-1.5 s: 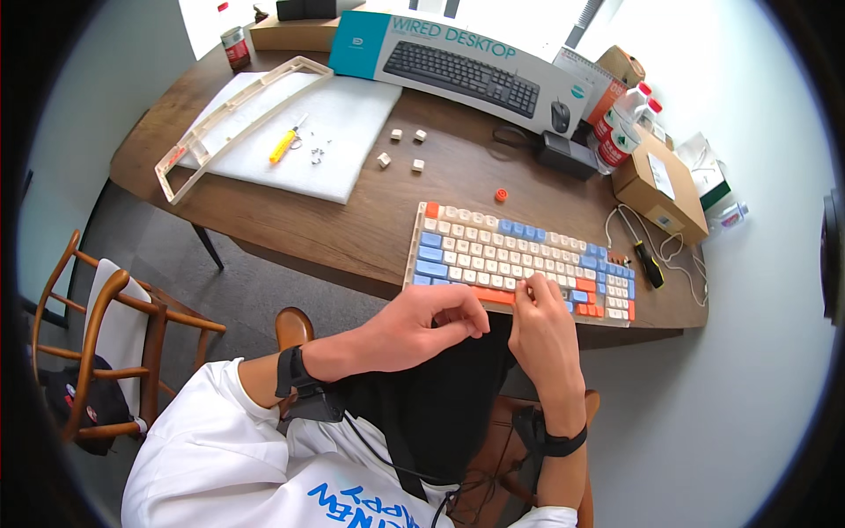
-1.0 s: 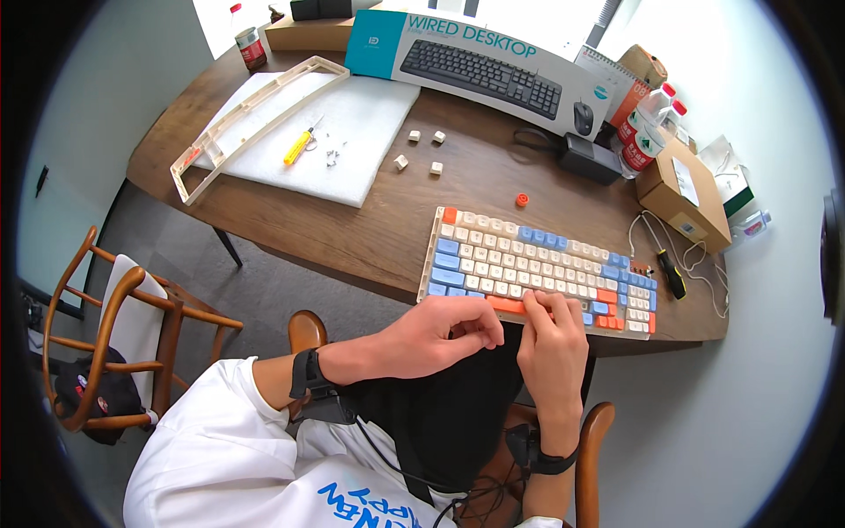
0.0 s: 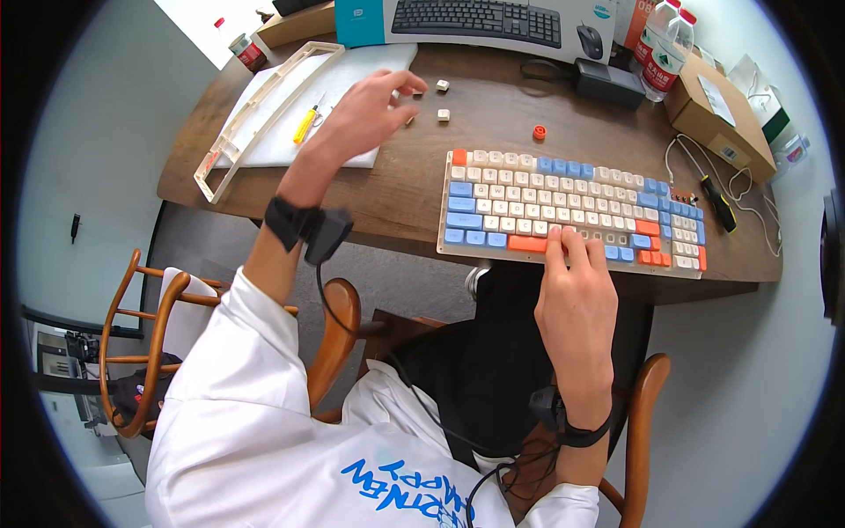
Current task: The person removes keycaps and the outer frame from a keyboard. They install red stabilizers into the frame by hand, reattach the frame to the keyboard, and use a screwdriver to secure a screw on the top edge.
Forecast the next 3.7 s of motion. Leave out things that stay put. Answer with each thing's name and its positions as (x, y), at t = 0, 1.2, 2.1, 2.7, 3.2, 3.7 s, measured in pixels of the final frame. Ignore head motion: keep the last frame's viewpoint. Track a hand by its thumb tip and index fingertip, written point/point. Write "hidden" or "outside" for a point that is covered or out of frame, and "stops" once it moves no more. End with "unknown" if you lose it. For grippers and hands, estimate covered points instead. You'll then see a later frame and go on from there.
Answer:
cream keycap: (442, 86) (559, 231) (587, 232) stops
left hand: (412, 108)/(419, 90) (551, 240)/(567, 224) (433, 170)/(445, 165) (437, 178)/(445, 175) (436, 179)/(446, 177) (417, 157)/(426, 151)
right hand: (555, 271)/(557, 237) (556, 256)/(568, 224) (596, 243)/(602, 230) (593, 237)/(596, 231) (594, 243)/(593, 231) (603, 258)/(589, 237)

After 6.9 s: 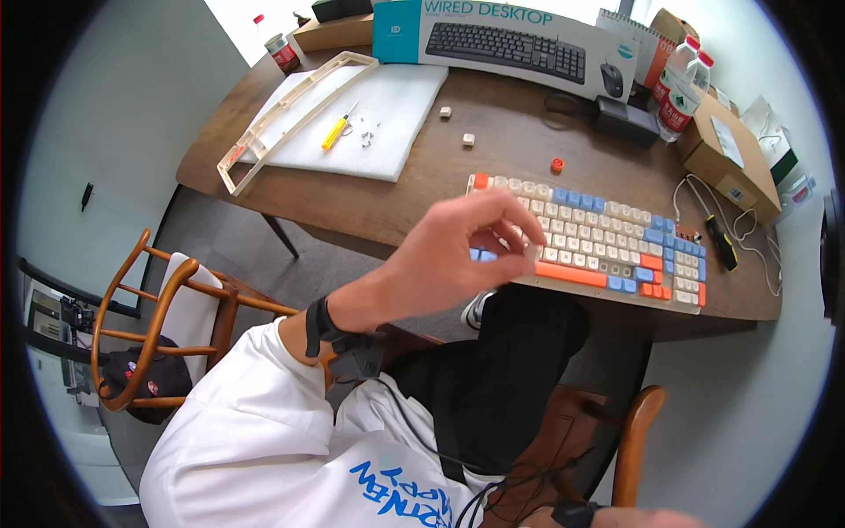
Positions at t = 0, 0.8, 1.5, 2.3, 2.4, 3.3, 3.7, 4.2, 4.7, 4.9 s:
cream keycap: (533, 251) (559, 301) (572, 336) (567, 358) (566, 361) (577, 371) (576, 376) (591, 375) stops
cream keycap: (445, 112) (445, 112) (443, 99) (451, 106) (450, 107) (492, 117) (601, 258) (608, 262) hidden hidden
left hand: (524, 272)/(533, 247) (504, 223)/(532, 179) (434, 98)/(438, 98) (445, 106)/(456, 95) (443, 106)/(459, 95) (489, 122)/(497, 111) (597, 259)/(603, 244) (599, 263)/(604, 255) stops

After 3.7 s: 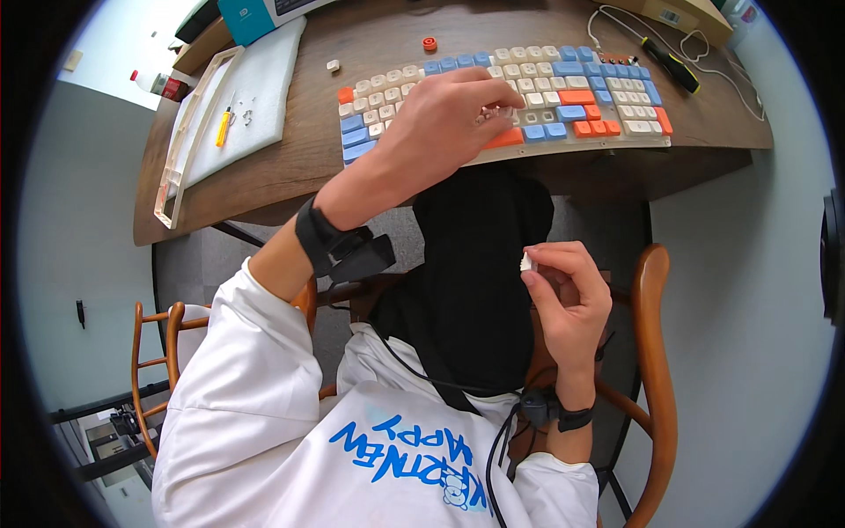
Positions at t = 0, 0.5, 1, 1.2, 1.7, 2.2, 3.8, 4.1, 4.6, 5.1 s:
cream keycap: (527, 261) (545, 255) (539, 248) (543, 254) (535, 250) (547, 224) (526, 113) (525, 116) (521, 115) (528, 118)
left hand: (508, 118)/(509, 100) (513, 123)/(516, 111) (515, 126)/(514, 115) (516, 127)/(515, 118) (506, 150)/(524, 124) (495, 154)/(521, 120) (501, 163)/(518, 129) (501, 164)/(517, 129) (498, 162)/(515, 125) (465, 153)/(491, 121)
right hand: (525, 273)/(533, 257) (543, 266)/(550, 250) (535, 261)/(541, 245) (540, 265)/(546, 250) (537, 260)/(543, 241) (551, 236)/(559, 214) (549, 116)/(543, 108) (551, 117)/(543, 110) (564, 128)/(543, 116) (569, 145)/(544, 125)

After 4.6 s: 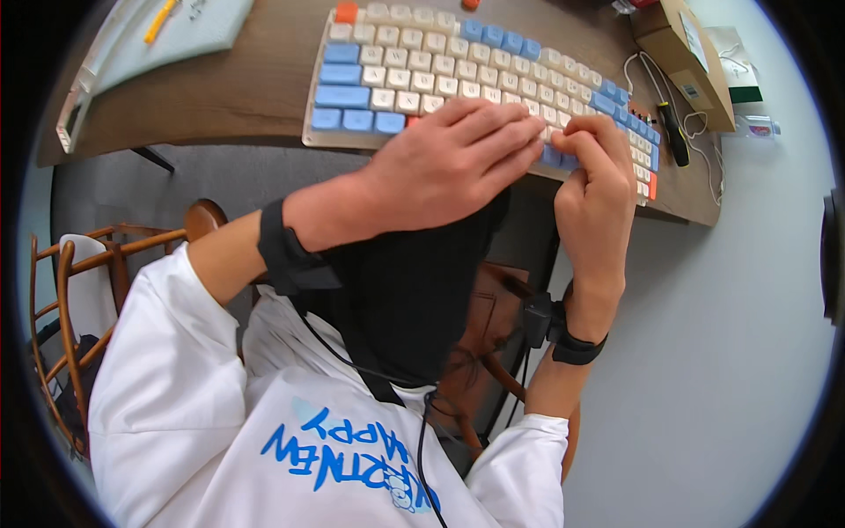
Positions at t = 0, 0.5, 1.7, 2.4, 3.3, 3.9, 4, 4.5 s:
cream keycap: outside outside (464, 49) (490, 199) (577, 135) (577, 146) stops
left hand: (499, 167)/(536, 140) (477, 151)/(526, 132) (457, 63)/(468, 45) (466, 194)/(478, 178) (319, 25)/(345, 25) (309, 31)/(337, 29) (306, 32)/(334, 29) (304, 34)/(330, 32)
right hand: (579, 164)/(567, 143) (572, 179)/(560, 150) (533, 211)/(557, 188) (483, 203)/(510, 189) (582, 150)/(584, 139) (582, 156)/(585, 144) stops

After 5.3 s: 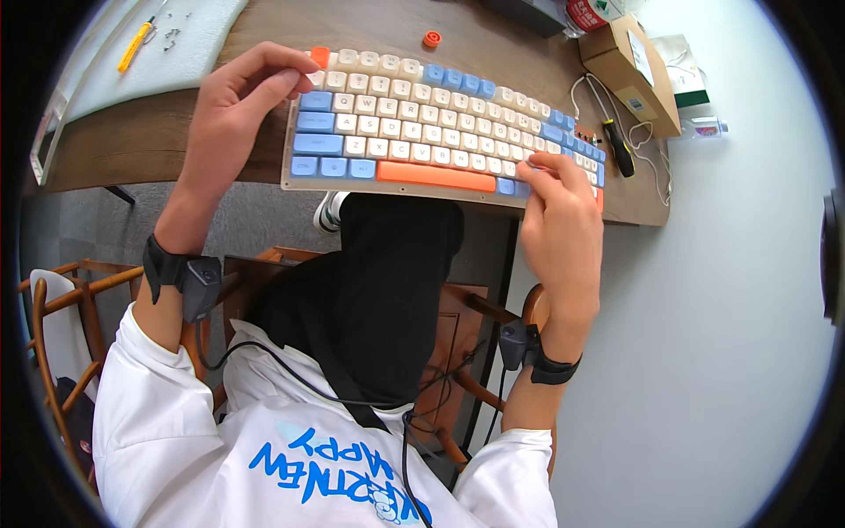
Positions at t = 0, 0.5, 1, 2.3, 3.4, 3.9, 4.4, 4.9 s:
small orange-red knob: (432, 40) (432, 40) (557, 57) (598, 139) (597, 144) hidden hidden hidden
left hand: (289, 73)/(313, 72) (305, 82)/(321, 82) (295, 82)/(311, 86) (289, 78)/(305, 79) (311, 86)/(326, 83) (164, 69)/(180, 50) unknown
right hand: (538, 189)/(528, 166) (449, 49)/(441, 27) (557, 62)/(559, 52) (600, 139)/(603, 139) (604, 142)/(605, 146) (605, 140)/(609, 143) (606, 138)/(610, 142) (611, 136)/(612, 130)

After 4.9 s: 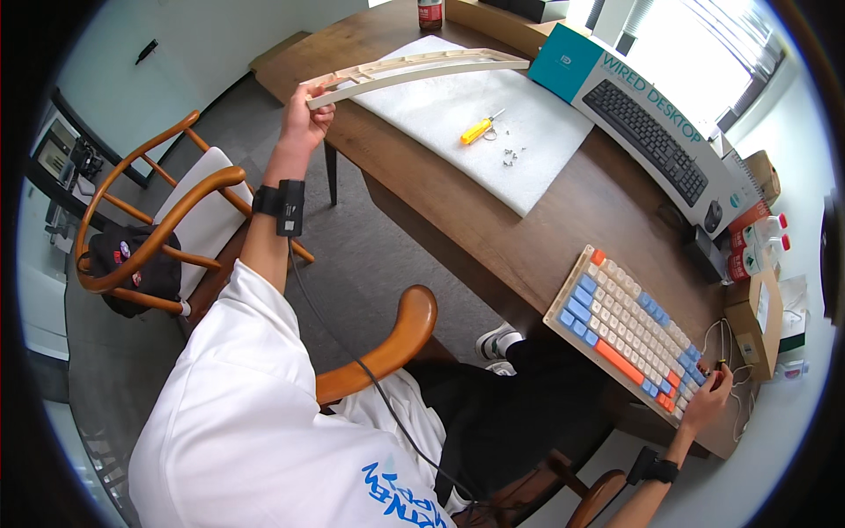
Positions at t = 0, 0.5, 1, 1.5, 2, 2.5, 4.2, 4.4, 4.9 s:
small orange-red knob: hidden hidden hidden hidden hidden (693, 442) (510, 485) stops
cream keyboard outer frame: (413, 71) (305, 20) (521, 209) (659, 365) (664, 384) (649, 364) (667, 390) stops
left hand: (315, 82)/(329, 85) (216, 33)/(245, 62) (644, 347)/(653, 279) (629, 483)/(668, 470) (577, 211)/(577, 175) (576, 215)/(580, 220) (690, 413)/(725, 403) (699, 371)/(716, 384) (671, 393)/(704, 402)
right hand: (718, 372)/(721, 367) (708, 365)/(709, 357) (678, 451)/(665, 439) (745, 457)/(718, 439) (757, 451)/(734, 453) (716, 436)/(702, 424) (622, 491)/(613, 486) (610, 495)/(603, 490) (584, 501)/(579, 494)

